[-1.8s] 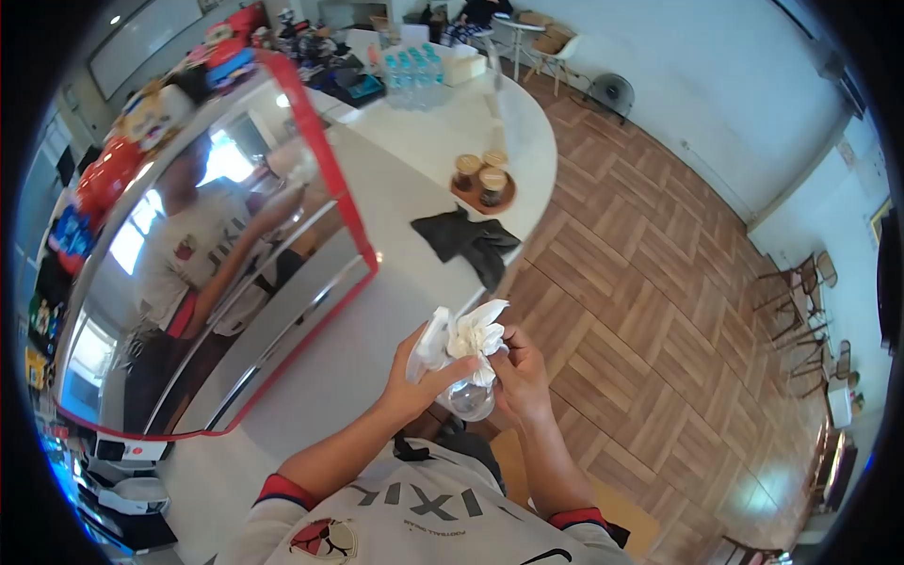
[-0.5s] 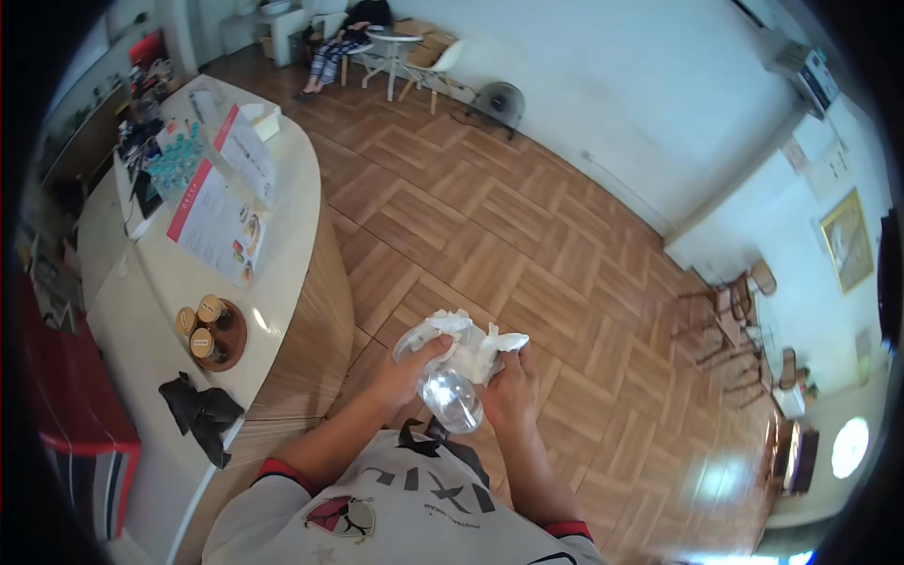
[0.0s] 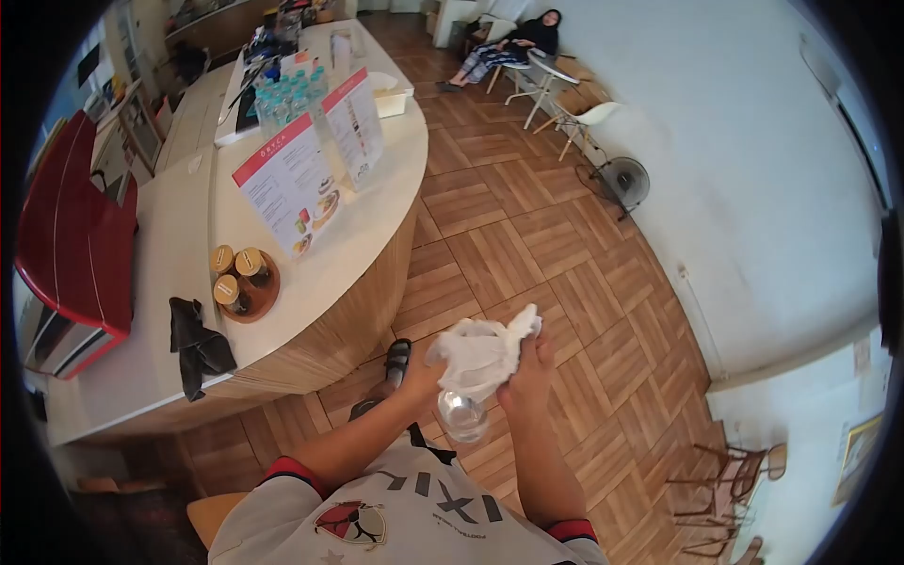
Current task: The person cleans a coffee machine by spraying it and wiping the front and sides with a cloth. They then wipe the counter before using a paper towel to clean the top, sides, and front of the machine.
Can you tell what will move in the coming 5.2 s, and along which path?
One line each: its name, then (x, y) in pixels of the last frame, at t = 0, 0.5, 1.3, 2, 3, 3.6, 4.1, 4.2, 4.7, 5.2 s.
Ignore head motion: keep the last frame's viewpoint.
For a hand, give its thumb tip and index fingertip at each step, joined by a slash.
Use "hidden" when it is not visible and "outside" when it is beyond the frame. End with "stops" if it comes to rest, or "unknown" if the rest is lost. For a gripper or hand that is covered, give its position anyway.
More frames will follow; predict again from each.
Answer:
clear spray bottle with white nozzle: (459, 404) (456, 251) (490, 119) (459, 131) (430, 160) (381, 379) (297, 507) (279, 503) (213, 482) (147, 433)
crumpled white paper towel: (482, 353) (464, 200) (477, 96) (431, 111) (413, 148) (320, 357) (155, 272) (114, 253) (35, 287) hidden
left hand: (461, 351)/(458, 336) (451, 217)/(458, 215) (485, 99)/(472, 102) (429, 106)/(419, 110) (429, 142)/(408, 151) (357, 373)/(345, 380) (269, 519)/(277, 496) (246, 534)/(257, 501) (184, 516)/(189, 491) (128, 427)/(132, 426)
right hand: (531, 324)/(521, 316) (489, 172)/(488, 175) (488, 84)/(484, 89) (443, 108)/(438, 112) (412, 137)/(402, 144) (320, 356)/(305, 367) (148, 269)/(149, 257) (108, 250)/(108, 234) (39, 289)/(32, 275) unknown

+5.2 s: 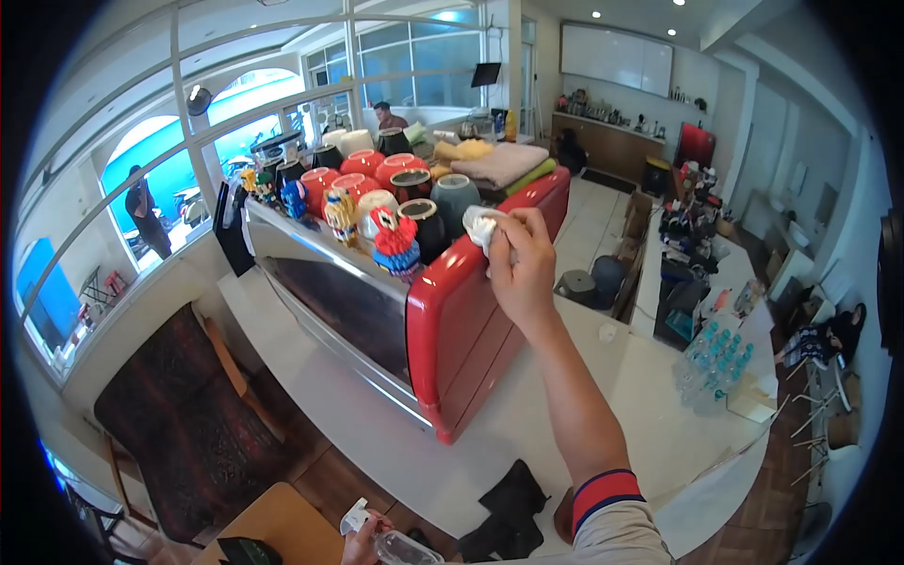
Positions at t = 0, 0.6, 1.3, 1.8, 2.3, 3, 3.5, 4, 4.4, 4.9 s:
clear spray bottle with white nozzle: (391, 544) (341, 503) (384, 504) (437, 502) (490, 440) (390, 554) (375, 552) (362, 549) (353, 547) outside
crumpled white paper towel: (482, 226) (518, 196) (509, 282) (501, 336) (579, 388) (436, 368) (522, 270) (569, 212) (554, 191) (446, 308)
left hand: (370, 516)/(375, 516) (352, 506)/(358, 508) unknown
right hand: (493, 240)/(486, 223) (526, 211)/(513, 193) unknown

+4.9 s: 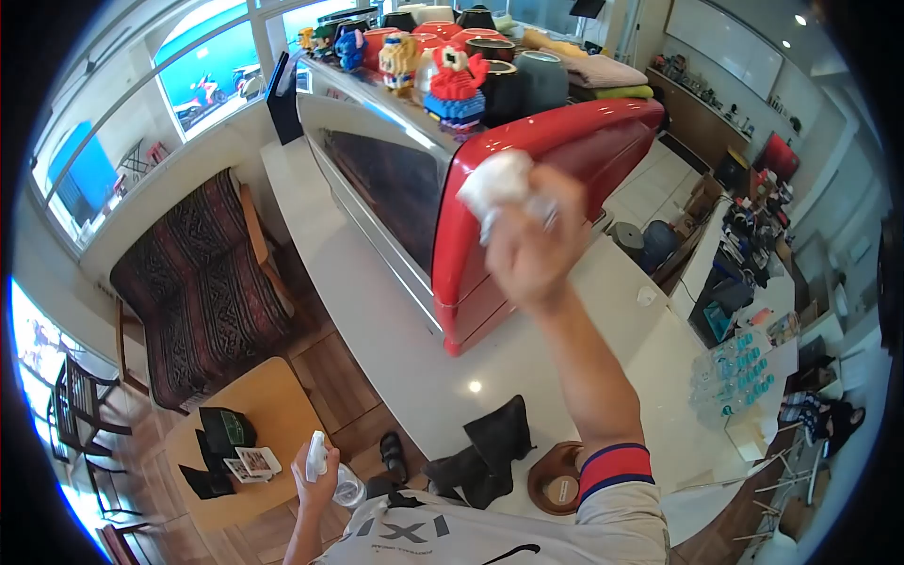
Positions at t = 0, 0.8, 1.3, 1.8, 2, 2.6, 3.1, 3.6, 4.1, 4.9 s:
clear spray bottle with white nozzle: (338, 479) (323, 480) (310, 475) (324, 456) (317, 466) (325, 440) (306, 323) (279, 296) (277, 312) (340, 297)
crumpled white paper towel: (500, 188) (422, 319) (628, 162) (574, 224) (582, 222) (508, 304) (469, 288) (444, 236) (412, 248) (423, 381)
left hand: (333, 450)/(327, 453) (316, 454)/(311, 454) (303, 446)/(298, 449) (320, 427)/(315, 427) (314, 437)/(309, 438) (328, 412)/(321, 411) (323, 316)/(324, 311) (292, 298)/(295, 295) (289, 319)/(293, 315) (361, 306)/(362, 301)
right hand: (489, 217)/(489, 208) (424, 331)/(429, 317) (628, 174)/(634, 158) (567, 245)/(584, 227) (578, 237)/(589, 225) (504, 310)/(515, 294) (462, 287)/(483, 288) (430, 257)/(436, 240) (402, 273)/(399, 257) (434, 379)/(443, 379)

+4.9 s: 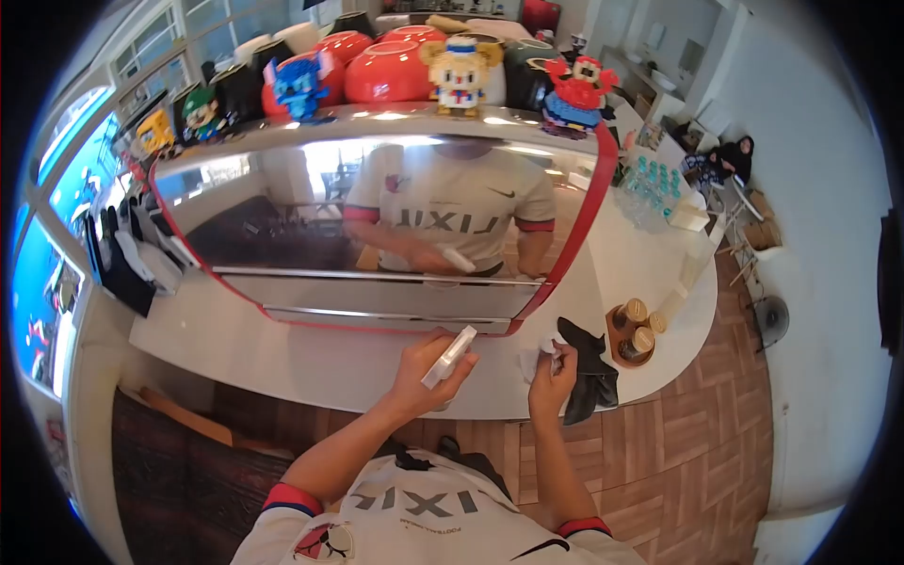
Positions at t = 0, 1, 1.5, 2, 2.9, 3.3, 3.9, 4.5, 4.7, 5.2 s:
clear spray bottle with white nozzle: (444, 373) (238, 387) (255, 376) (256, 380) (201, 379) (188, 382) (177, 387) (186, 389) (185, 389) (197, 386)
crumpled white paper towel: (541, 362) (546, 295) (516, 313) (573, 255) (208, 208) (192, 241) (277, 305) (289, 329) (342, 332) (364, 338)
left hand: (475, 357)/(466, 354) (249, 367)/(248, 369) (269, 357)/(268, 352) (264, 356)/(270, 350) (209, 361)/(212, 364) (196, 372)/(197, 372) (184, 375)/(186, 376) (194, 378)/(194, 378) (193, 375)/(193, 377) (205, 370)/(205, 372)
right hand: (548, 352)/(552, 346) (531, 302)/(541, 300) (498, 317)/(510, 316) (557, 272)/(575, 273) (213, 222)/(207, 198) (196, 266)/(189, 254) (271, 316)/(269, 305) (291, 341)/(289, 333) (340, 336)/(345, 331) (355, 340)/(363, 339)

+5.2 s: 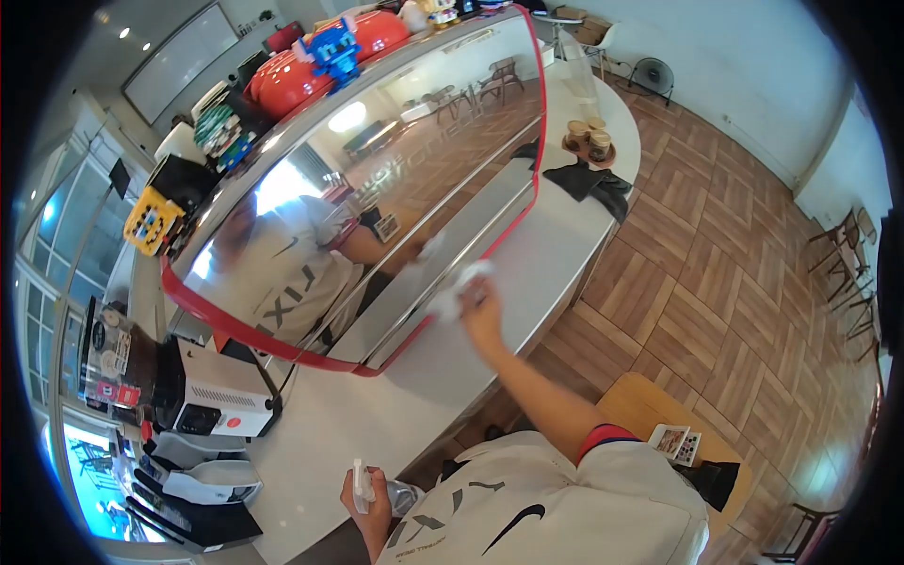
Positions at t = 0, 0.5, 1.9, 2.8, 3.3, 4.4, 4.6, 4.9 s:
clear spray bottle with white nozzle: (387, 494) (404, 464) (432, 453) (483, 390) (477, 395) (403, 501) (399, 506) (403, 480)
crumpled white paper towel: (463, 288) (481, 248) (555, 179) (533, 62) (526, 44) (493, 187) (406, 256) (434, 222)
left hand: (378, 471)/(377, 476) (402, 435)/(401, 441) (430, 426)/(428, 435) (487, 355)/(482, 361) (483, 359)/(477, 365) (401, 481)/(396, 481) (398, 483)/(394, 488) (402, 455)/(397, 462)
right hand: (459, 296)/(463, 290) (479, 256)/(483, 251) (554, 179)/(551, 181) (538, 63)/(542, 55) (527, 54)/(534, 29) (481, 206)/(490, 194) (404, 280)/(411, 262) (433, 242)/(435, 225)

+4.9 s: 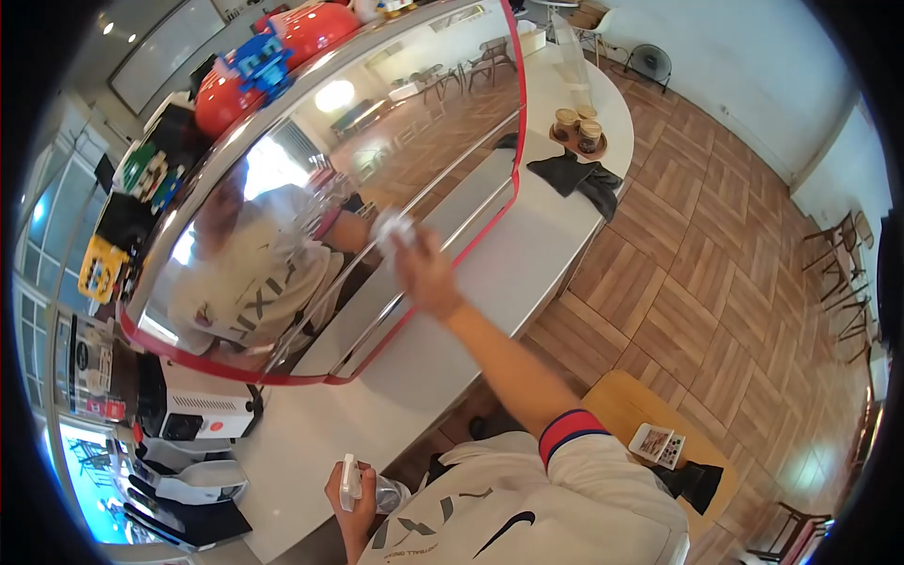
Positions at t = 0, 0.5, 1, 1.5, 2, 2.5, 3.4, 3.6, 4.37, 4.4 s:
clear spray bottle with white nozzle: (374, 490) (395, 447) (401, 439) (349, 455) (318, 460) stops
crumpled white paper towel: (397, 232) (396, 179) (522, 85) (429, 162) (297, 400) (257, 435) (151, 314) (134, 248) (139, 226) (139, 234)
left hand: (371, 469)/(367, 475) (395, 421)/(389, 427) (402, 409)/(395, 416) (351, 436)/(347, 435) (303, 449)/(299, 445) (243, 470)/(229, 448) (163, 321)/(143, 313) (135, 252)/(132, 244) (135, 226)/(133, 215) (135, 234)/(132, 223)
right hand: (396, 253)/(398, 236) (411, 207)/(396, 184) (524, 106)/(526, 89) (426, 191)/(428, 169) (298, 401)/(296, 383) (253, 437)/(254, 411) (439, 370)/(444, 360) (490, 362)/(495, 355) (509, 356)/(513, 347) (507, 357)/(511, 348)

